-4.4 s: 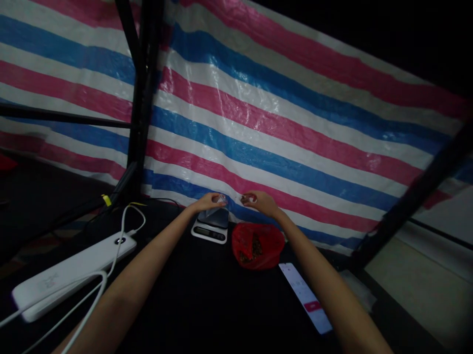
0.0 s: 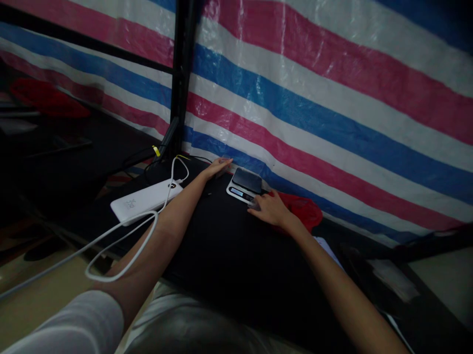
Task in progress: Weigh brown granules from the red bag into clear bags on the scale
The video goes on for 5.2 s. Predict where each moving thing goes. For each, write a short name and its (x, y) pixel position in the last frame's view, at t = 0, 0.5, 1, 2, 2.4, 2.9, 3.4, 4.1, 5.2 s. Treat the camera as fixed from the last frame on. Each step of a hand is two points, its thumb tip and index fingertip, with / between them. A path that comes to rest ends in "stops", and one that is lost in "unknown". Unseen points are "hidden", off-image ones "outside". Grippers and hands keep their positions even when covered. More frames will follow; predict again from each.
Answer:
small clear plastic bag: (230, 165) (244, 171) (259, 178) (253, 179) (253, 179) (261, 177) (256, 177) (262, 176) (262, 173)
small clear plastic measuring cup: hidden (303, 198) (297, 204) (287, 213) (284, 217) (292, 213) (299, 212) (305, 181) (283, 166)
red plastic bag of brown granules: (299, 212) (299, 212) (299, 212) (296, 220) (295, 220) (290, 218) stops
right hand: (248, 211)/(256, 202) (295, 204)/(295, 196) unknown

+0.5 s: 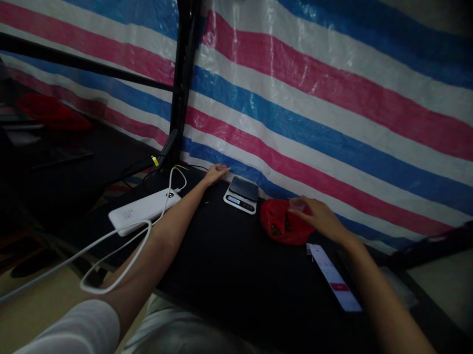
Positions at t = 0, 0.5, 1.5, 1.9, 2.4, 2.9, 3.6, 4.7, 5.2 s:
small clear plastic bag: (240, 180) (255, 186) (249, 188) (249, 188) (257, 185) (252, 185) (257, 184) (257, 181) (255, 186)
small clear plastic measuring cup: (296, 206) (291, 211) (282, 221) (280, 224) (288, 220) (294, 220) (298, 189) (277, 175) (299, 223)

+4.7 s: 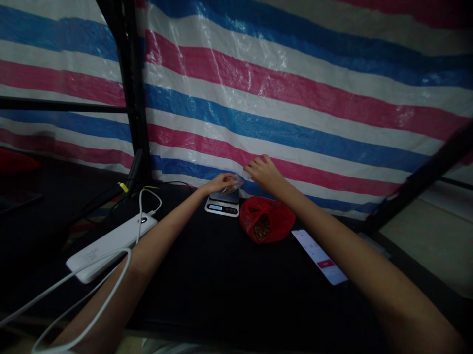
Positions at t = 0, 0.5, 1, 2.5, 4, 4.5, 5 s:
small clear plastic bag: (233, 184) (232, 190) (233, 195) stops
small clear plastic measuring cup: (248, 174) (279, 214) hidden (264, 220) (286, 215) (286, 218) (289, 217)
left hand: (237, 184)/(238, 180) (241, 190)/(240, 175) (251, 243)/(264, 234) (255, 222)/(249, 216) (255, 251)/(254, 247) (262, 240)/(260, 237) (254, 198)/(257, 193)
right hand: (251, 175)/(246, 171) (282, 224)/(274, 216) (269, 218)/(264, 215) (266, 228)/(261, 217) (281, 219)/(278, 209) (283, 225)/(278, 214) (286, 222)/(281, 211)

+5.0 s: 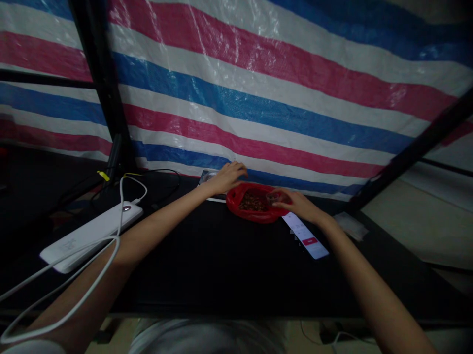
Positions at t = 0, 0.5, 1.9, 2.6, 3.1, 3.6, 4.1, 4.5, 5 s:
small clear plastic measuring cup: (277, 200) (249, 187) (227, 164) (262, 197) (253, 199) (247, 207) (248, 204) (271, 194) (274, 186)
left hand: (244, 182)/(246, 178) (224, 181)/(223, 172) (228, 173)/(230, 171) (224, 180)/(222, 166) (243, 204)/(238, 195) (243, 188)/(237, 191) (236, 178)/(233, 181) (220, 182)/(218, 175) (222, 188)/(223, 174)
right hand: (274, 204)/(270, 194) (248, 192)/(246, 183) (232, 163)/(227, 159) (262, 200)/(260, 194) (257, 199)/(253, 198) (247, 211)/(243, 203) (249, 206)/(247, 197) (271, 200)/(265, 190) (273, 189)/(269, 181)

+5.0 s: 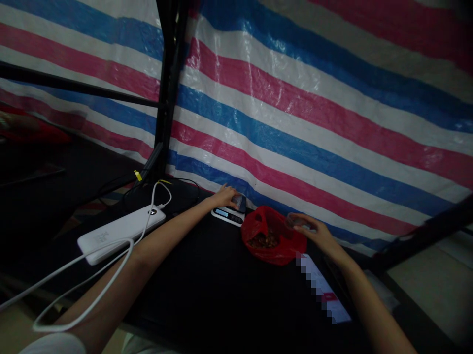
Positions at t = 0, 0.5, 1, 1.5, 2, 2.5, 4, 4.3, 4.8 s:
small clear plastic measuring cup: (296, 222) (272, 200) (259, 192) (257, 187) (280, 230) hidden (268, 234) (273, 224) (291, 223)
left hand: (239, 210)/(241, 196) (245, 204)/(242, 200) (249, 196)/(250, 193) (248, 196)/(249, 193) (246, 198)/(244, 184) (261, 234)/(261, 218) (262, 204)/(251, 207) (260, 204)/(253, 209) (242, 200)/(241, 186)
right hand: (294, 226)/(290, 215) (269, 203)/(269, 196) (258, 196)/(258, 189) (260, 191)/(257, 184) (281, 236)/(277, 229) (265, 227)/(262, 223) (265, 242)/(260, 231) (274, 227)/(271, 221) (289, 225)/(282, 217)

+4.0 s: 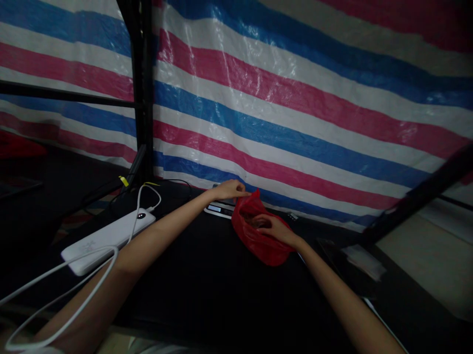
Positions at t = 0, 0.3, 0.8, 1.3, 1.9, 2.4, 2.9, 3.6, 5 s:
small clear plastic bag: (219, 188) (219, 188) (223, 192) (225, 188) (227, 183) (227, 183) (227, 183) (229, 194) (226, 195)
small clear plastic measuring cup: (259, 223) (265, 213) (281, 210) (282, 201) (245, 173) (241, 171) (239, 166) (229, 246) (227, 251)
red plastic bag of brown granules: (262, 230) (262, 221) (268, 220) stops
left hand: (250, 195)/(240, 199) (249, 195)/(244, 201) (233, 193)/(231, 180) unknown
right hand: (257, 231)/(253, 221) (266, 216)/(262, 210) (279, 212)/(273, 205) (280, 203)/(275, 195) (243, 177)/(241, 172) (240, 177)/(237, 169) (240, 169)/(238, 163) (233, 252)/(230, 238) (249, 205)/(246, 206)

